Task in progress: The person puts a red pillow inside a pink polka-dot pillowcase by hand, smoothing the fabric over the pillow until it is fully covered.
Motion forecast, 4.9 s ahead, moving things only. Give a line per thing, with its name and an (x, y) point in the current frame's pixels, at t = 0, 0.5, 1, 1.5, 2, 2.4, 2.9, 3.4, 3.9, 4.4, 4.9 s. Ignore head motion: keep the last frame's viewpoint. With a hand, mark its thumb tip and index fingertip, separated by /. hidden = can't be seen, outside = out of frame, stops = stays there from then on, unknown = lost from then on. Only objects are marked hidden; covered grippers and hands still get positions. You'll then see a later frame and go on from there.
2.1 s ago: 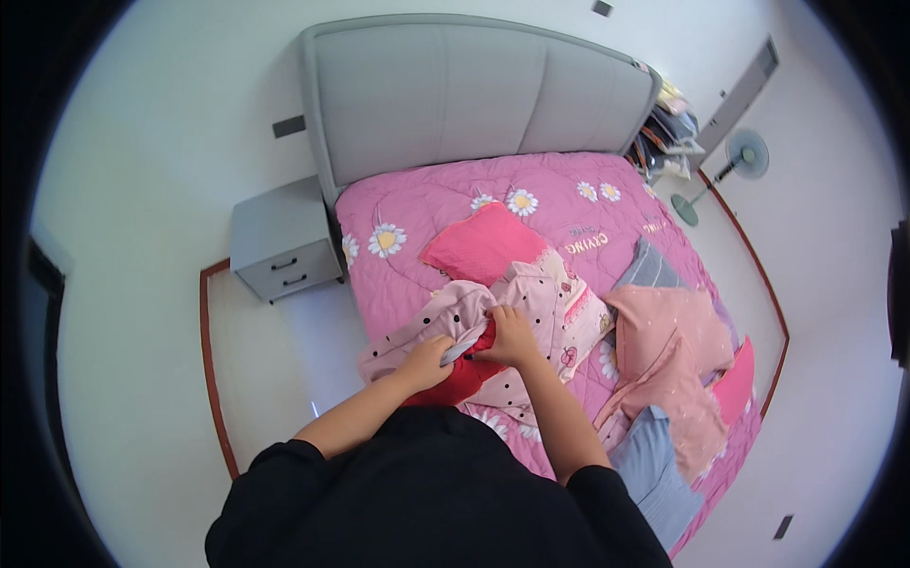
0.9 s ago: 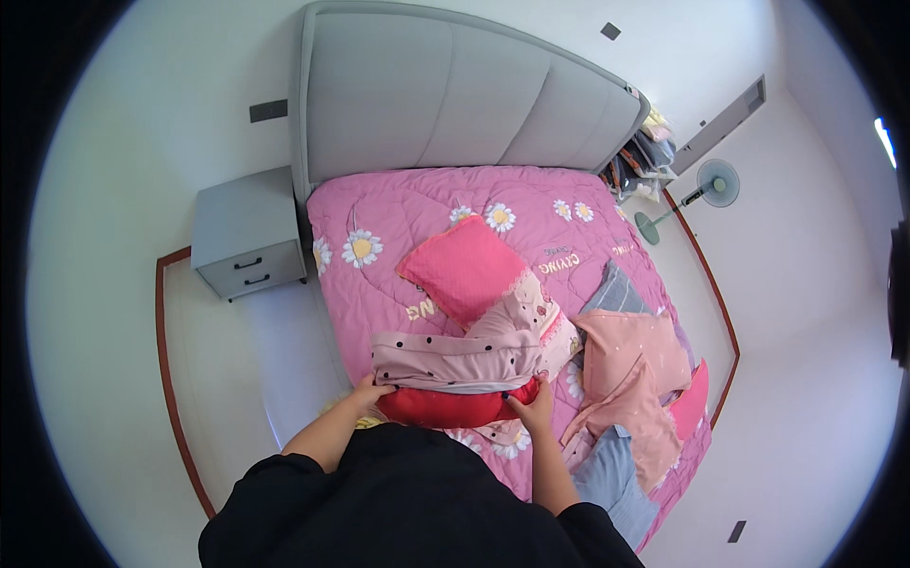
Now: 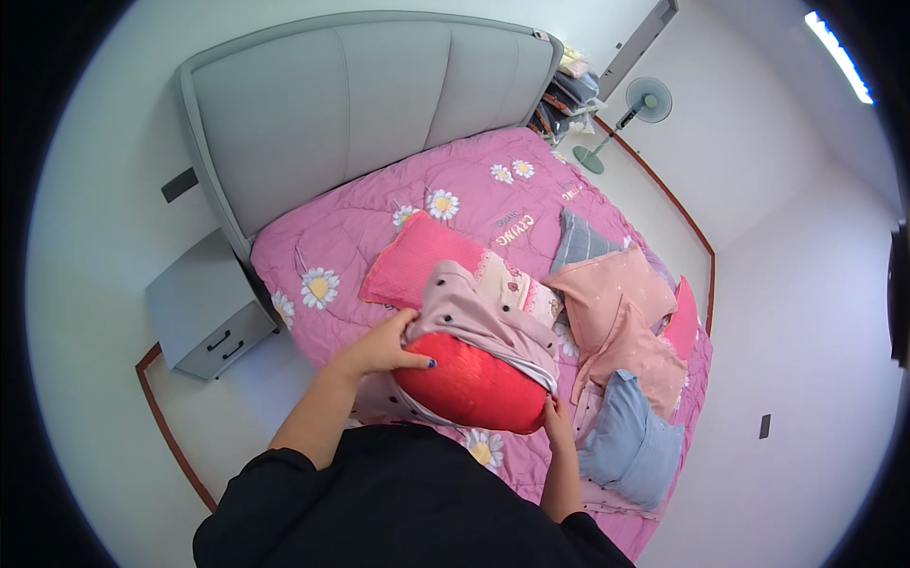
red pillow: (473, 382) (448, 394) (463, 394) (464, 390) (450, 406) (455, 394) (466, 389) (438, 410) (429, 417) (421, 423) (413, 429)
pink polka-dot pillowcase: (476, 322) (430, 347) (439, 349) (414, 346) (419, 353) (422, 345) (424, 346) (433, 366) (428, 375) stops
left hand: (433, 364)/(422, 317) (437, 385)/(432, 358) (455, 385)/(449, 358) (457, 376)/(451, 333) (422, 358)/(423, 332) (438, 360)/(427, 321) (441, 379)/(433, 347) (436, 381)/(441, 367) (460, 381)/(463, 371) (419, 362)/(421, 371) (424, 364)/(436, 368)
right hand: (545, 397)/(546, 395) (461, 385)/(467, 362) (485, 374)/(487, 362) (465, 359)/(472, 361) (437, 393)/(434, 396) (450, 377)/(453, 378) (489, 368)/(493, 332) (483, 404)/(470, 392) (490, 413)/(480, 412) (471, 430)/(466, 394) (470, 409)/(470, 388)

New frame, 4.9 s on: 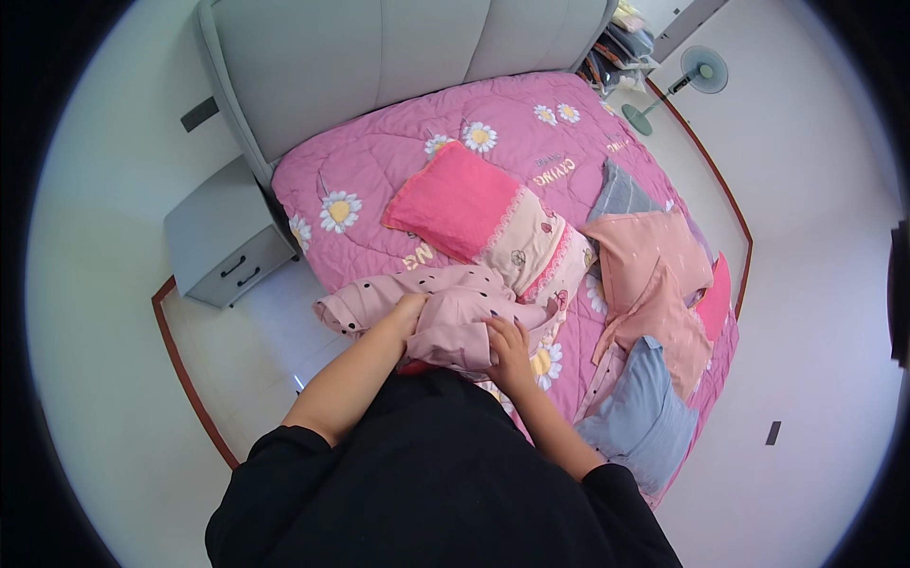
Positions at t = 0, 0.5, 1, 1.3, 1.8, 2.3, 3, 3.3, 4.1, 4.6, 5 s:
red pillow: (417, 368) (461, 369) (470, 373) (452, 365) (474, 338) (455, 366) hidden hidden hidden hidden hidden
pink polka-dot pillowcase: (439, 317) (440, 311) (419, 303) (430, 300) (493, 268) (453, 300) (467, 319) (463, 322) (462, 328) (454, 322) (445, 311)
left hand: (437, 297)/(451, 302) (458, 302)/(467, 301) (438, 357)/(446, 305) (451, 338)/(452, 319) (445, 272)/(454, 265) (444, 326)/(465, 304) (456, 369)/(465, 362) (455, 393)/(463, 386) (415, 381)/(413, 378) (377, 337)/(379, 340) (404, 349)/(402, 350)
right hand: (481, 352)/(484, 328) (491, 231)/(496, 232) (478, 324)/(493, 295) (475, 380)/(487, 350) (498, 319)/(523, 283) (507, 334)/(532, 291) (510, 371)/(501, 362) (493, 375)/(489, 360) (476, 316)/(487, 301) (465, 341)/(466, 320) (458, 367)/(461, 358)

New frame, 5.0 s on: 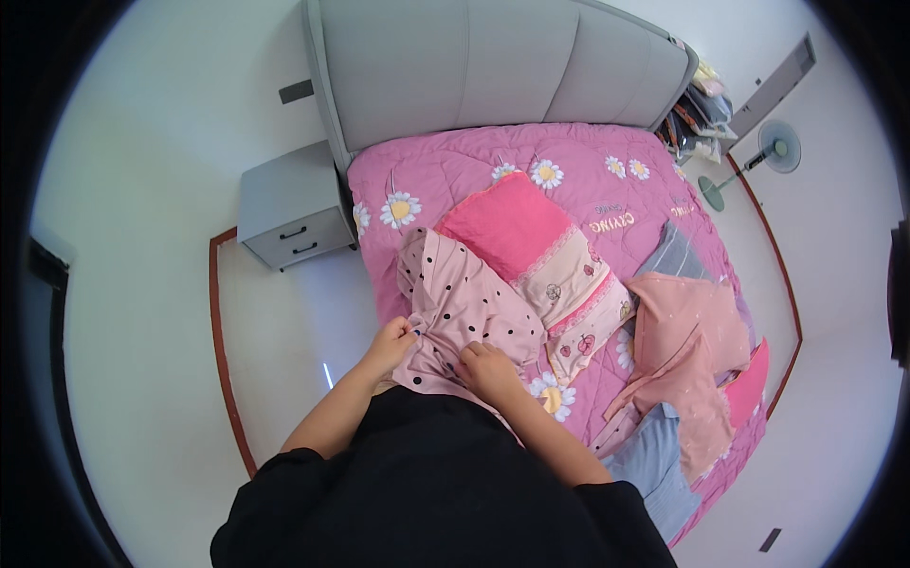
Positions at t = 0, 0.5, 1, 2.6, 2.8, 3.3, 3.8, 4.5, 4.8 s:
red pillow: hidden hidden (412, 336) hidden hidden hidden (387, 293) (379, 301) (375, 305)
pink polka-dot pillowcase: (462, 312) (450, 307) (450, 312) (446, 305) (426, 305) (423, 300) (451, 308) (443, 305) (443, 306)
left hand: (415, 336)/(413, 336) (411, 334)/(412, 336) (413, 338)/(421, 337) (413, 315)/(410, 298) (374, 311)/(382, 303) (376, 299)/(381, 295) (396, 303)/(401, 303) (385, 303)/(392, 302) (394, 317)/(386, 313)
right hand: (458, 367)/(464, 360) (451, 361)/(455, 356) (475, 326)/(476, 336) (482, 308)/(483, 309) (446, 311)/(441, 317) (438, 303)/(444, 299) (446, 320)/(451, 324) (443, 315)/(446, 316) (436, 323)/(440, 326)

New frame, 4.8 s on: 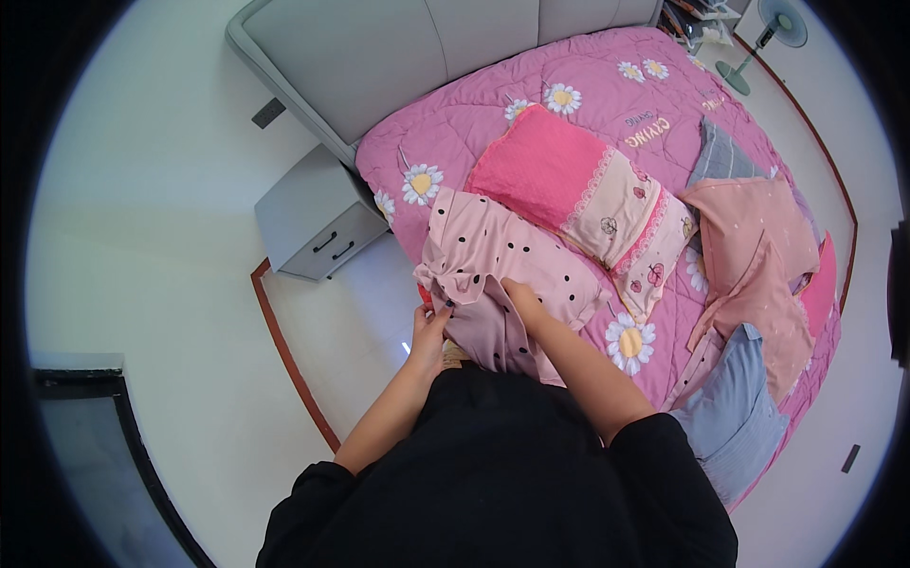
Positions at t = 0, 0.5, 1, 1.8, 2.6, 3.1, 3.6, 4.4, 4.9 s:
red pillow: (425, 295) (430, 299) (436, 302) (447, 266) hidden hidden hidden hidden hidden
pink polka-dot pillowcase: (498, 275) (504, 274) (507, 272) (505, 277) (504, 280) (500, 288) (510, 296) (500, 311) (504, 303)
left hand: (447, 305)/(439, 301) (459, 309)/(446, 298) (455, 310)/(446, 301) (454, 284)/(453, 276) (442, 266)/(451, 260) (453, 351)/(457, 316) (448, 325)/(453, 308) (416, 331)/(412, 319) (421, 326)/(422, 312)
right hand: (496, 295)/(500, 296) (508, 309)/(502, 301) (495, 341)/(505, 304) (533, 301)/(530, 271) (525, 330)/(521, 294) (483, 348)/(488, 331) (519, 361)/(525, 325) (534, 341)/(534, 337) (533, 346)/(534, 341)

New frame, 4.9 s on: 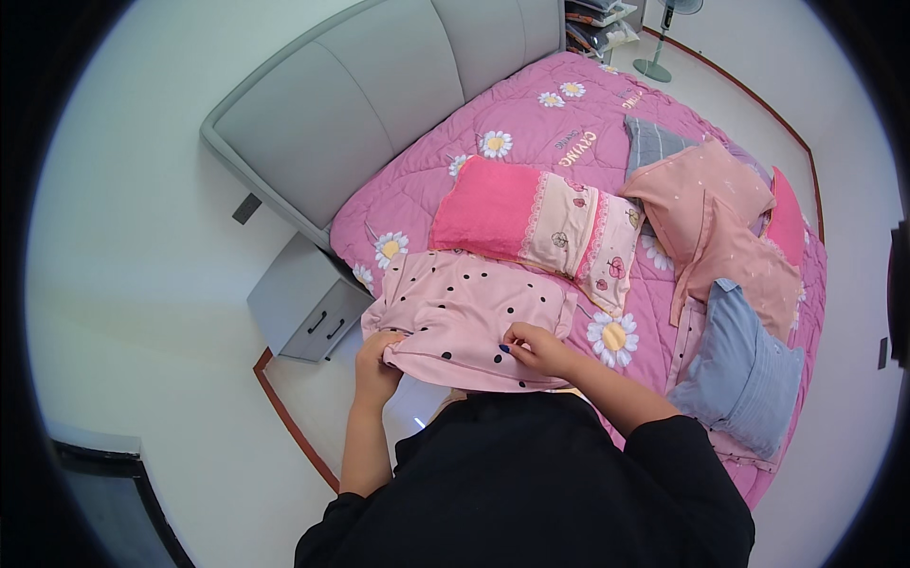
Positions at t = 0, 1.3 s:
right hand: (504, 349)/(505, 346) (486, 331)/(487, 336)

